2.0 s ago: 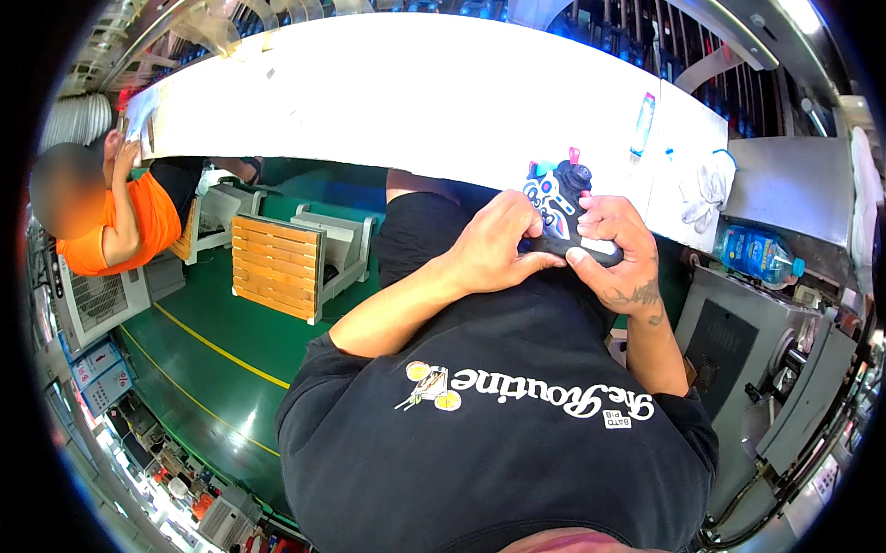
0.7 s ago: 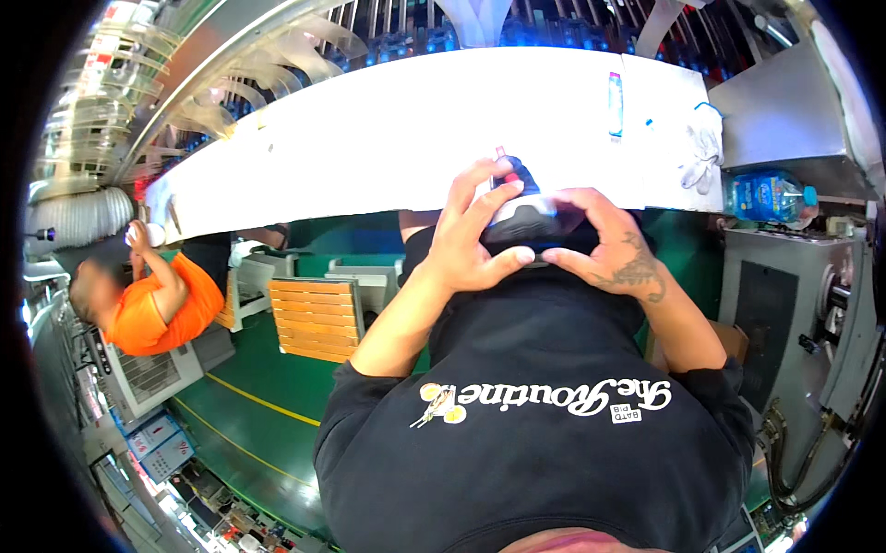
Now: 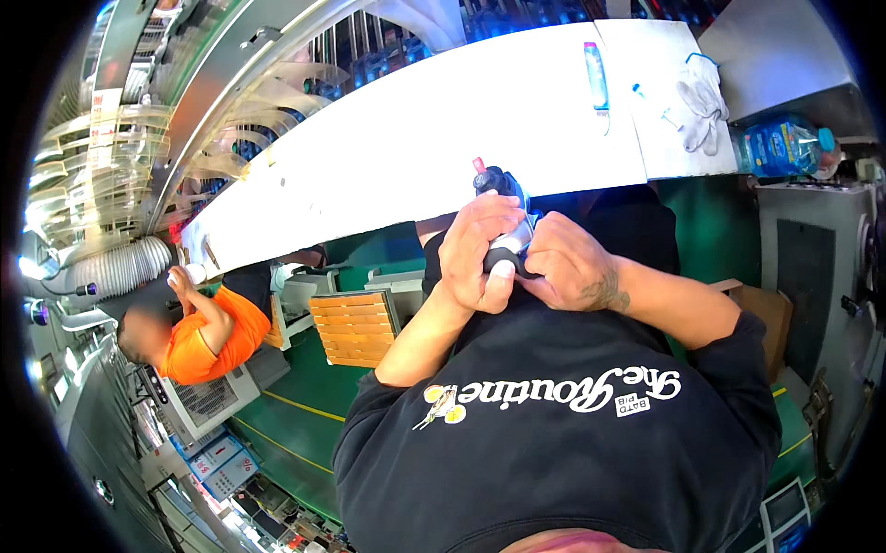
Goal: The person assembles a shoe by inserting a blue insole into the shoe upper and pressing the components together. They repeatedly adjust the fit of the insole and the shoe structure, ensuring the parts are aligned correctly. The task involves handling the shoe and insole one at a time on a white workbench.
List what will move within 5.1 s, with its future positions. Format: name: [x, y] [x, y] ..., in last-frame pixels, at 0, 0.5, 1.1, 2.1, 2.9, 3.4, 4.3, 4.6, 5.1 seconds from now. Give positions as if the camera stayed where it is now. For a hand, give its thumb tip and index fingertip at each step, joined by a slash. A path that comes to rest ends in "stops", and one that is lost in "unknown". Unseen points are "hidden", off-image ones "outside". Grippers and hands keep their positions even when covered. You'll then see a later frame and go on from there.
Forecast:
black and blue child's sneaker: [508, 224] [488, 220] [473, 209] [450, 191] [495, 197] [510, 183] [510, 176] [511, 161] [533, 239]
left hand: [510, 258]/[510, 216] [494, 261]/[479, 223] [481, 240]/[451, 201] [465, 218]/[419, 178] [453, 183]/[449, 155] [498, 224]/[476, 177] [501, 229]/[479, 184] [512, 208]/[490, 171] [542, 276]/[524, 223]
right hand: [522, 275]/[530, 267] [502, 269]/[511, 233] [478, 250]/[490, 208] [470, 220]/[479, 197] [511, 171]/[503, 159] [492, 98]/[495, 108] [484, 112]/[483, 114] [519, 90]/[515, 83] [544, 156]/[531, 182]

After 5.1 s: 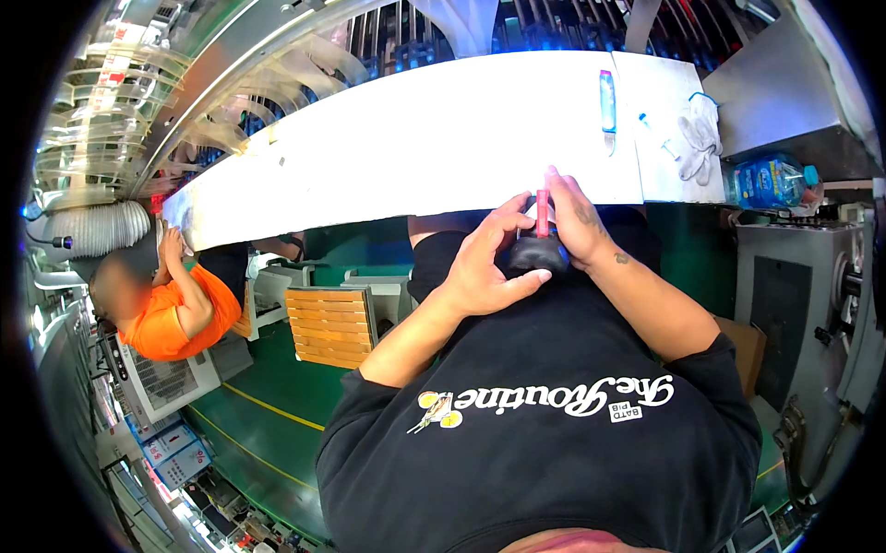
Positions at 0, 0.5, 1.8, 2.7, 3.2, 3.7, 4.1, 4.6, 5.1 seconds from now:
black and blue child's sneaker: [536, 242] [525, 217] [540, 212] [526, 204] [503, 193] [504, 197] [473, 191] [469, 188] [465, 188]
left hand: [542, 277]/[532, 224] [525, 240]/[513, 205] [545, 227]/[537, 191] [543, 248]/[531, 170] [520, 236]/[524, 173] [516, 244]/[520, 200] [480, 231]/[470, 187] [479, 233]/[465, 174] [478, 230]/[465, 170]
right hand: [555, 166]/[537, 190] [546, 233]/[547, 195] [547, 229]/[544, 186] [545, 247]/[548, 173] [531, 230]/[527, 192] [528, 238]/[535, 209] [503, 222]/[501, 188] [496, 216]/[492, 179] [490, 210]/[497, 194]

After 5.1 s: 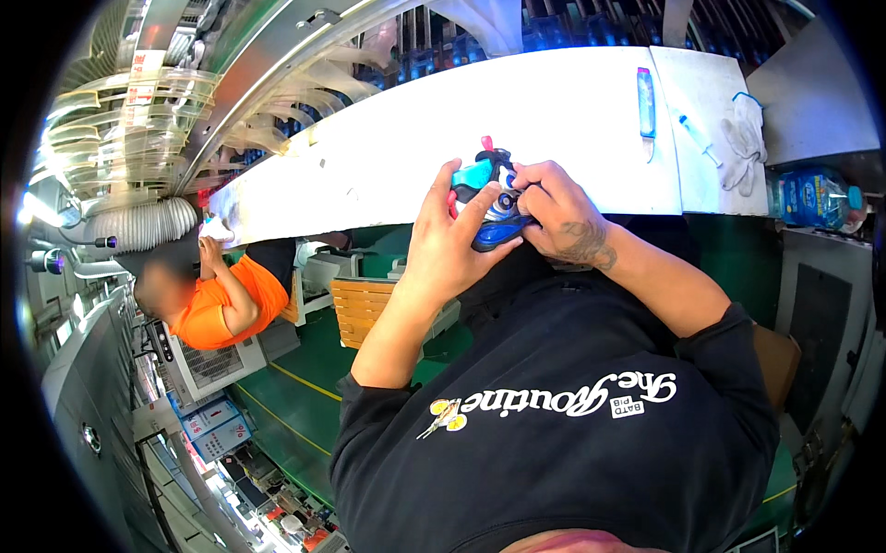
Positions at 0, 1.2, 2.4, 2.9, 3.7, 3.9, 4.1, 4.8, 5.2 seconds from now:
black and blue child's sneaker: [496, 200] [495, 195] [499, 197] [498, 194] [503, 195] [502, 196] [502, 200] [511, 192] [521, 195]
left hand: [509, 242]/[494, 184] [509, 233]/[508, 197] [521, 244]/[495, 173] [508, 234]/[499, 180] [497, 231]/[497, 204] [499, 235]/[495, 216] [502, 239]/[494, 221] [515, 236]/[505, 201] [528, 239]/[514, 185]
right hand: [522, 221]/[527, 207] [521, 226]/[533, 211] [507, 231]/[515, 199] [518, 224]/[521, 189] [512, 229]/[515, 169] [512, 231]/[516, 175] [513, 227]/[516, 175] [512, 217]/[527, 170] [534, 189]/[533, 169]

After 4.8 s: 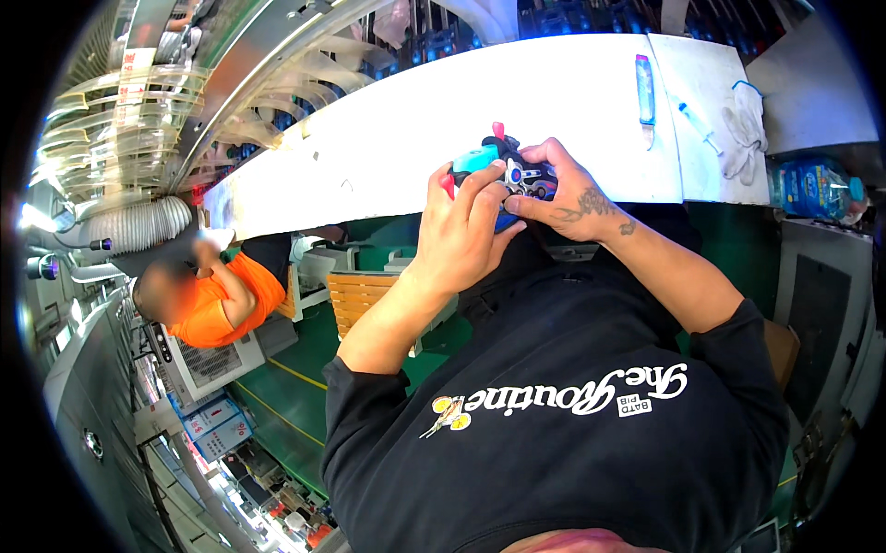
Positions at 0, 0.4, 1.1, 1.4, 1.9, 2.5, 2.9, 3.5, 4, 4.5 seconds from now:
black and blue child's sneaker: [509, 180] [520, 183] [542, 192] [565, 194] [542, 144] [544, 144] [524, 165] [514, 166] [526, 160] [532, 146]
left hand: [514, 225]/[504, 189] [527, 228]/[513, 172] [543, 236]/[535, 175] [573, 231]/[560, 162] [524, 172]/[527, 125] [533, 162]/[538, 148] [542, 195]/[526, 183] [516, 202]/[486, 191] [535, 196]/[516, 180] [531, 182]/[507, 137]
right hand: [511, 205]/[525, 158] [533, 177]/[531, 157] [526, 234]/[542, 144] [570, 226]/[575, 133] [583, 183]/[579, 129] [578, 172]/[579, 156] [572, 191]/[565, 166] [536, 206]/[509, 126] [543, 192]/[550, 133] [547, 168]/[571, 115]

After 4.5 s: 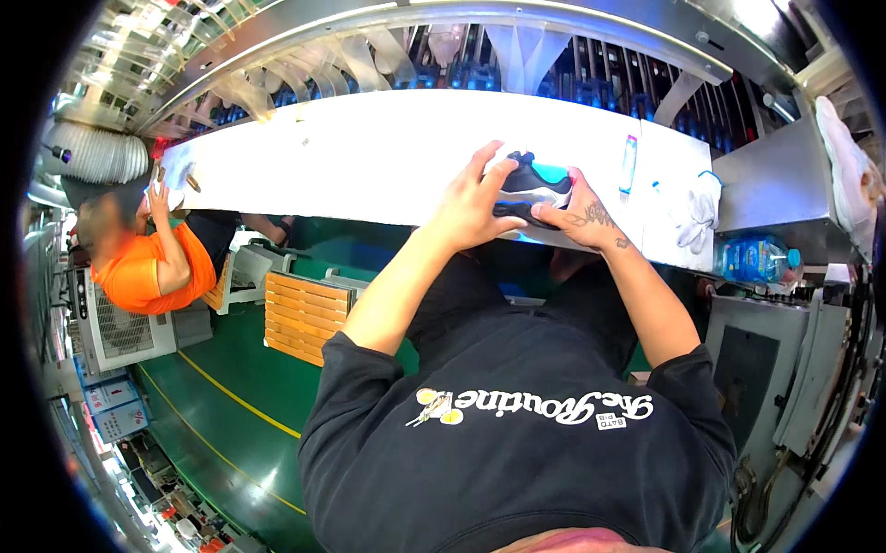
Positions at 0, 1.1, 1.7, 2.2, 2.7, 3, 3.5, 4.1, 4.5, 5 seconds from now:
black and blue child's sneaker: [526, 189] [525, 182] [543, 206] [528, 194] [522, 187] [518, 180] [488, 162] [455, 165] [489, 178] [589, 171]
left hand: [519, 221]/[511, 175] [515, 213]/[499, 161] [540, 250]/[529, 153] [516, 216]/[524, 151] [519, 212]/[508, 148] [511, 206]/[513, 148] [482, 174]/[466, 135] [430, 172]/[422, 152] [485, 198]/[458, 171] [517, 222]/[515, 196]
right hand: [535, 212]/[561, 173] [537, 197]/[568, 160] [555, 210]/[551, 156] [537, 206]/[533, 151] [537, 183]/[526, 143] [534, 182]/[527, 141] [599, 182]/[617, 151] [609, 205]/[622, 181] [487, 248]/[512, 189] [621, 191]/[605, 175]

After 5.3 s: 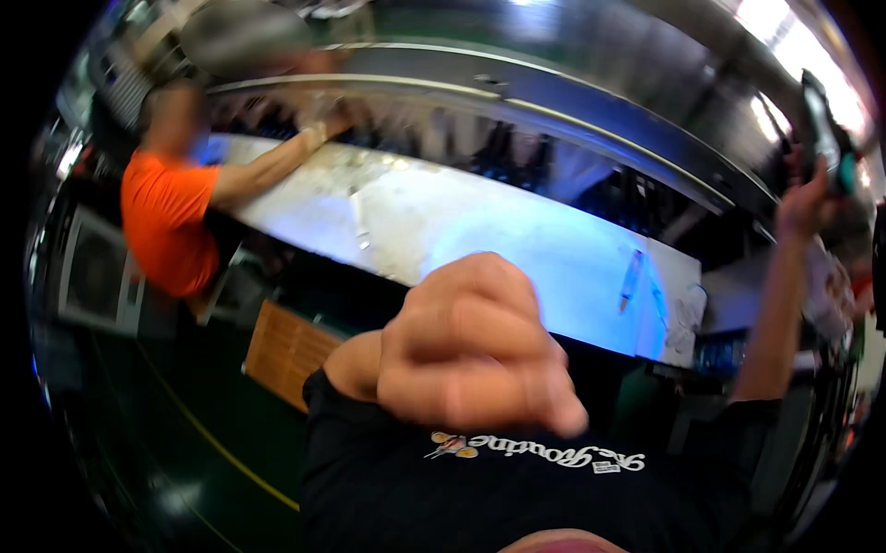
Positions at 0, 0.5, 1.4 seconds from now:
left hand: [581, 393]/[568, 375] outside outside
right hand: [832, 172]/[827, 159] [723, 103]/[735, 94] [699, 106]/[709, 120]

